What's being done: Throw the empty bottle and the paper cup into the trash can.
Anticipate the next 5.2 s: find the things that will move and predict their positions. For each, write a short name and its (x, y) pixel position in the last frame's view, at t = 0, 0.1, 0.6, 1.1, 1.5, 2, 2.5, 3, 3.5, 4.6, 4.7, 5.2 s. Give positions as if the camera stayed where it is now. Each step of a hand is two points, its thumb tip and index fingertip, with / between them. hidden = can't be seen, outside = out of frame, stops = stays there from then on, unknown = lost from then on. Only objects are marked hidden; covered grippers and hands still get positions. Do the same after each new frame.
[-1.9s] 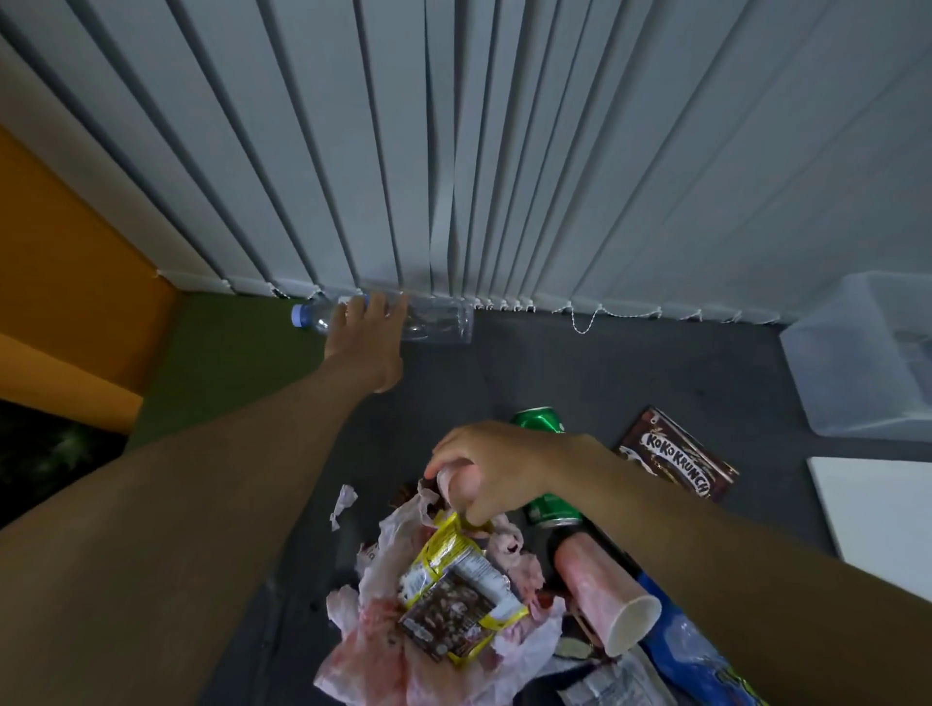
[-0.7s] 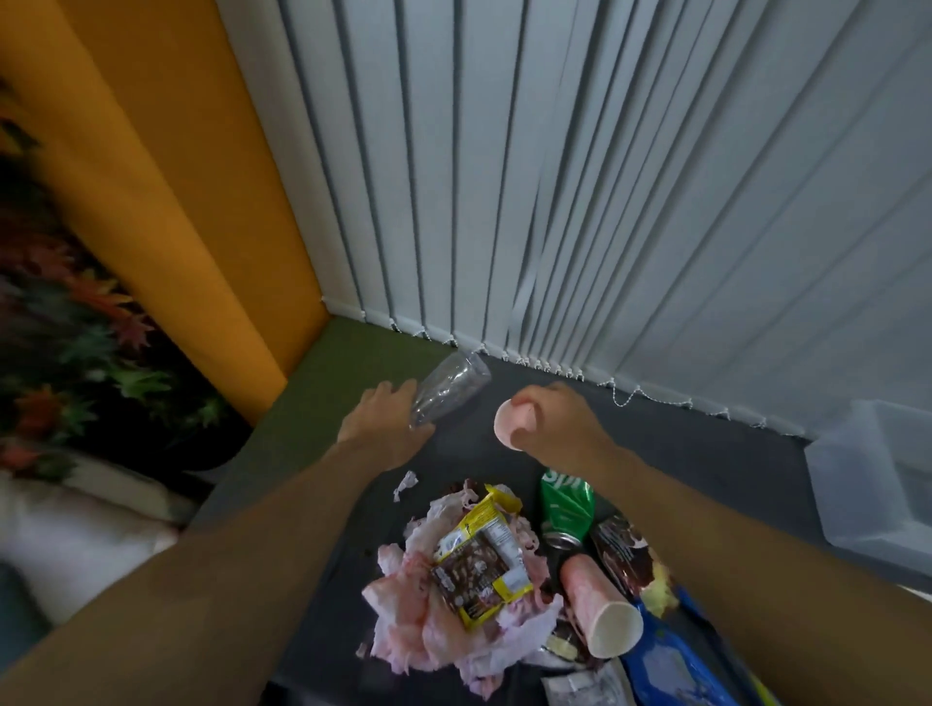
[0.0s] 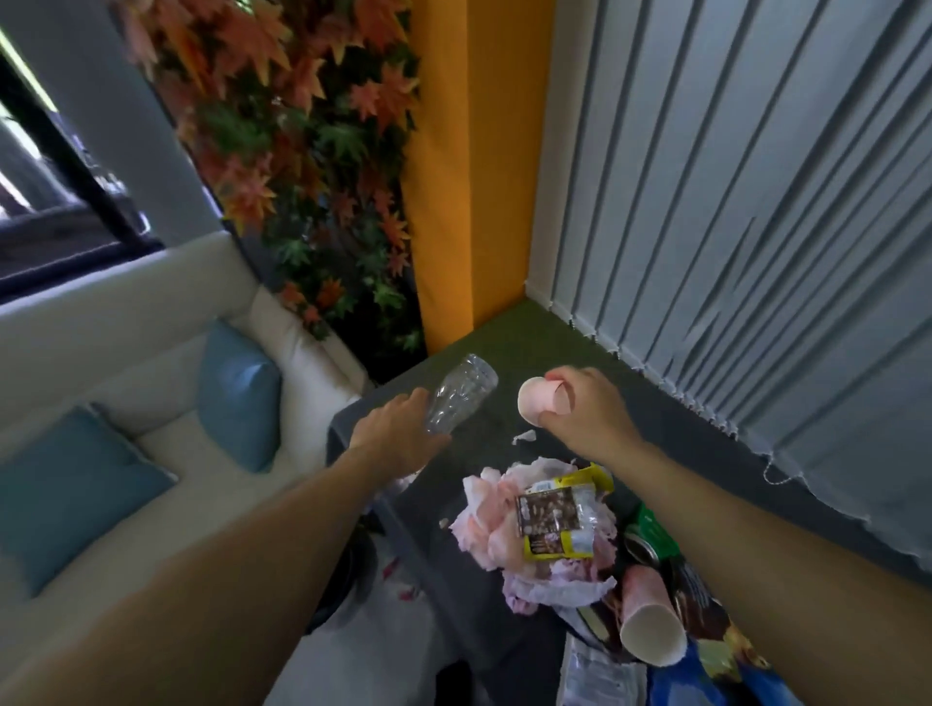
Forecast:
clear plastic bottle with blue cap: (440, 418) (412, 436) (299, 499) (244, 526) (260, 583) (288, 624) (323, 595) stops
small pink paper cup: (543, 400) (521, 405) (406, 421) (334, 456) (345, 515) (354, 563) (332, 564) stops
left hand: (451, 433)/(428, 400) (426, 449)/(402, 418) (308, 500)/(281, 475) (224, 509)/(204, 499) (239, 541)/(217, 546) (272, 571)/(255, 579) (279, 554)/(267, 561) (257, 529)/(249, 516) (226, 460)/(216, 442) (439, 356)/(443, 325) (470, 369)/(478, 336) (610, 451)/(617, 409)
right hand: (539, 414)/(546, 376) (516, 421)/(521, 383) (389, 440)/(391, 400) (285, 469)/(289, 437) (297, 510)/(297, 485) (309, 547)/(311, 526) (303, 553)/(313, 520) (285, 515)/(303, 492) (251, 447)/(275, 421) (484, 374)/(520, 354) (521, 390)/(560, 371) (675, 481)/(720, 465)

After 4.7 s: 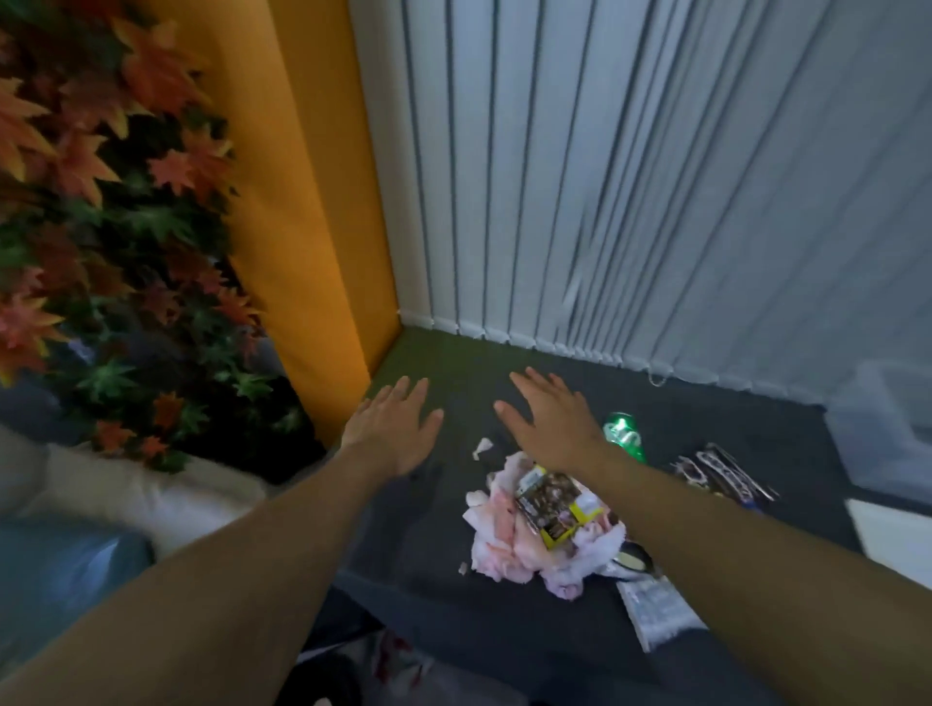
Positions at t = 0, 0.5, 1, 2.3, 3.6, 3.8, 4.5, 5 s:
tall pink paper cup: hidden (671, 521) (672, 515) (645, 478) (326, 555) (303, 606) (338, 695) (319, 702)
green Sprite can: (623, 438) (623, 438) (623, 438) (589, 417) (232, 618) (220, 674) outside outside
left hand: (442, 406)/(424, 373) (585, 414)/(565, 380) (623, 437)/(601, 402) (599, 406)/(589, 394) (200, 629)/(187, 620) (177, 686)/(165, 681) outside outside
right hand: (499, 401)/(514, 370) (642, 410)/(655, 384) (669, 518)/(657, 485) (676, 457)/(660, 454) (325, 532)/(310, 527) (286, 579)/(275, 576) (303, 673)/(293, 676) (315, 698)/(307, 684)

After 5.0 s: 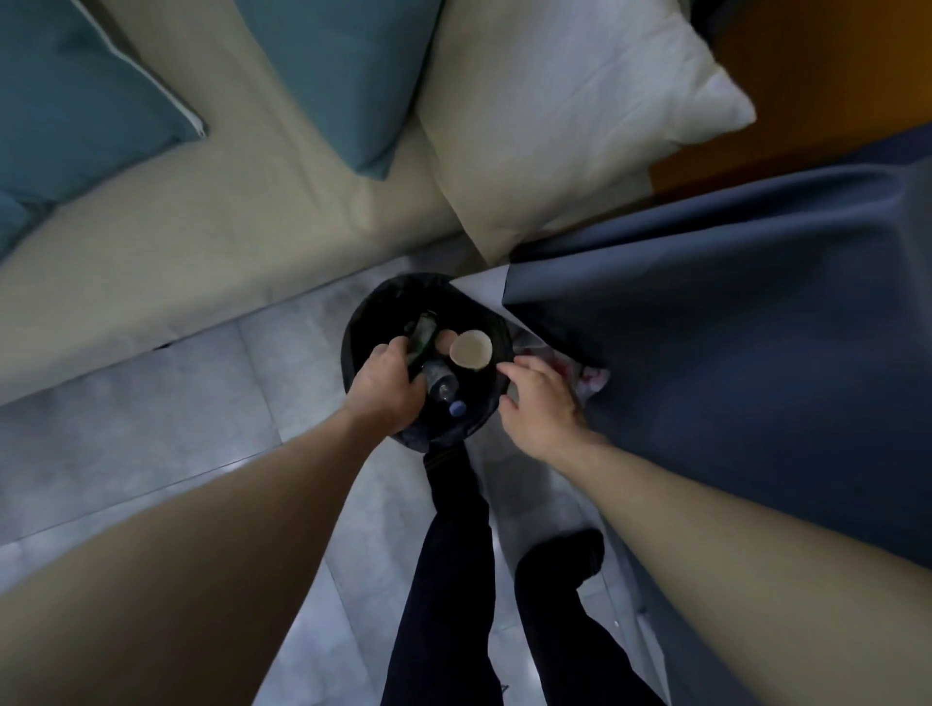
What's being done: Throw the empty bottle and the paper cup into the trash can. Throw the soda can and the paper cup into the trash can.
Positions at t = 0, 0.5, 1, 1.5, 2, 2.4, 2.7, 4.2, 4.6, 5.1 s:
left hand: (422, 373)/(403, 345) (436, 346)/(408, 286) (596, 266)/(515, 88) unknown
right hand: (505, 391)/(501, 360) (506, 371)/(535, 313) (791, 312)/(786, 157) unknown

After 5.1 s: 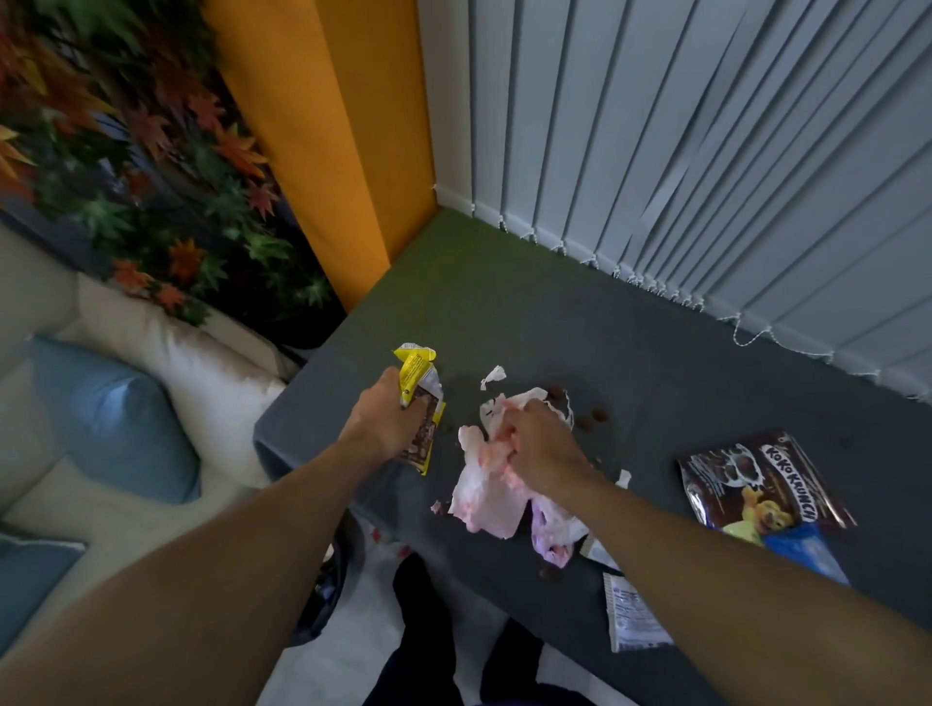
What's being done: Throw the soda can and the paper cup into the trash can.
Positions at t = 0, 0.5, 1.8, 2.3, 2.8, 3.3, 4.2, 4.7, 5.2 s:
yellow and brown snack wrapper: (421, 406) (455, 391) (455, 398) (453, 396) (489, 366) (437, 393) (480, 405) (484, 404) (457, 405)
crumpled pink and white tissue: (510, 477) (573, 407) (542, 442) (549, 439) (600, 385) (567, 391) (597, 450) (593, 447) (569, 424)
left hand: (423, 391)/(410, 391) (458, 377)/(444, 373) (458, 387)/(445, 387) (458, 384)/(441, 384) (493, 353)/(474, 352) (442, 375)/(423, 369) (485, 390)/(468, 391) (484, 396)/(470, 390) (458, 397)/(440, 395)
right hand: (510, 448)/(498, 434) (575, 362)/(577, 347) (536, 460)/(518, 396) (545, 440)/(540, 417) (603, 376)/(595, 353) (548, 381)/(548, 347) (580, 464)/(590, 430) (586, 459)/(592, 422) (568, 433)/(578, 414)

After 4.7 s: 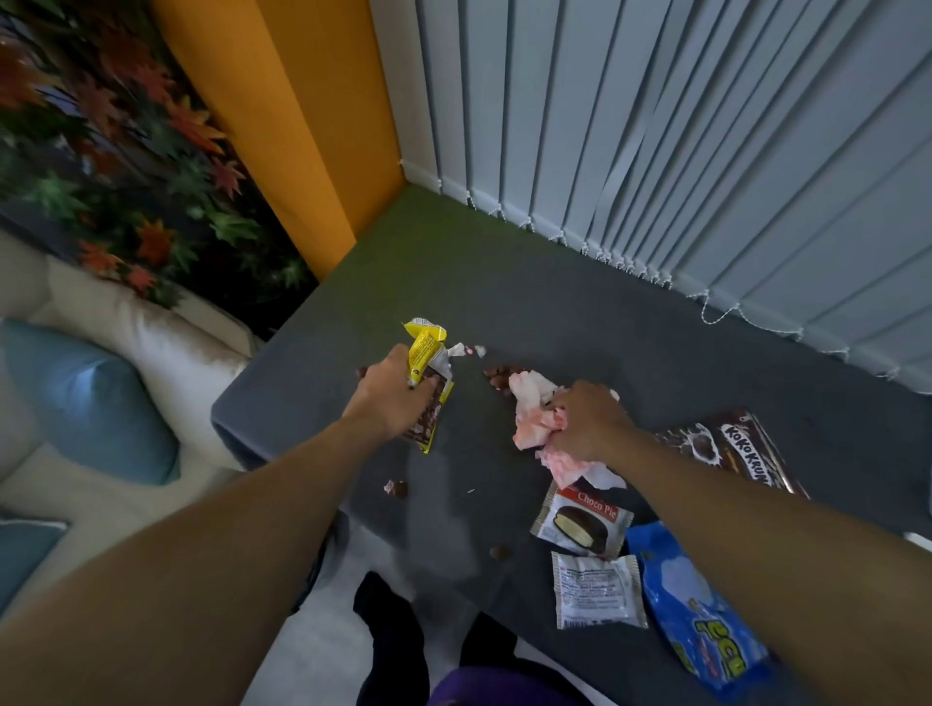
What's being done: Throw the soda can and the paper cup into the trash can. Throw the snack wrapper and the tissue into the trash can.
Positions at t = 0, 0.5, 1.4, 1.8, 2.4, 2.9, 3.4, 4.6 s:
yellow and brown snack wrapper: (428, 383) (398, 383) (68, 522) (103, 556) (207, 558) (198, 552) (198, 552) hidden
crumpled pink and white tissue: (550, 426) (526, 399) (248, 466) (254, 521) (307, 538) (282, 551) stops
left hand: (432, 374)/(420, 369) (403, 376)/(386, 373) (104, 518)/(86, 531) (130, 559)/(121, 559) (227, 559)/(220, 567) (215, 570)/(204, 561) (180, 553)/(163, 539) (269, 354)/(243, 303)
right hand: (541, 439)/(552, 402) (520, 412)/(532, 393) (193, 485)/(191, 468) (193, 538)/(201, 524) (268, 545)/(266, 525) (246, 566)/(249, 529) (206, 543)/(217, 505) (302, 363)/(334, 316)

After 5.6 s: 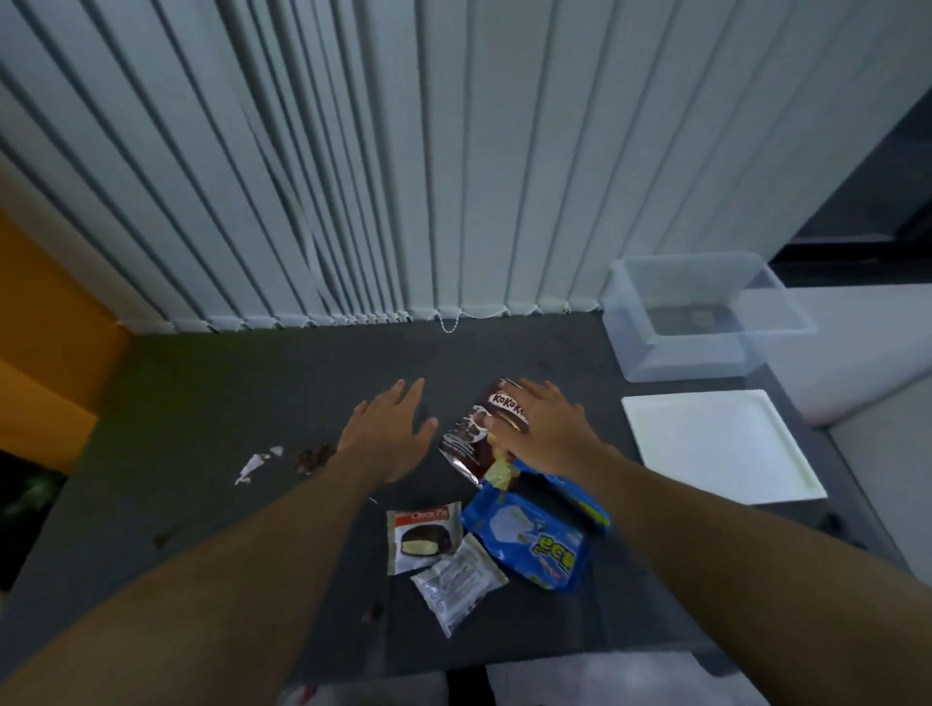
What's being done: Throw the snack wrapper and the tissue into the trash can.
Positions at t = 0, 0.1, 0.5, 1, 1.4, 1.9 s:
blue snack bag with yellow lettering: (526, 536) (526, 536) (526, 536) (532, 540) (554, 516) (592, 368)
slim blue snack packet: (565, 493) (565, 493) (549, 458) (565, 469) (610, 442) (673, 322)
left hand: (434, 415)/(418, 372) (451, 420)/(437, 375) (504, 472)/(494, 432) (507, 549)/(532, 488) (530, 516)/(545, 480) (568, 390)/(560, 361)
right hand: (488, 413)/(506, 380) (502, 420)/(519, 385) (538, 472)/(560, 429) (580, 510)/(589, 465) (624, 483)/(636, 445) (677, 366)/(690, 329)

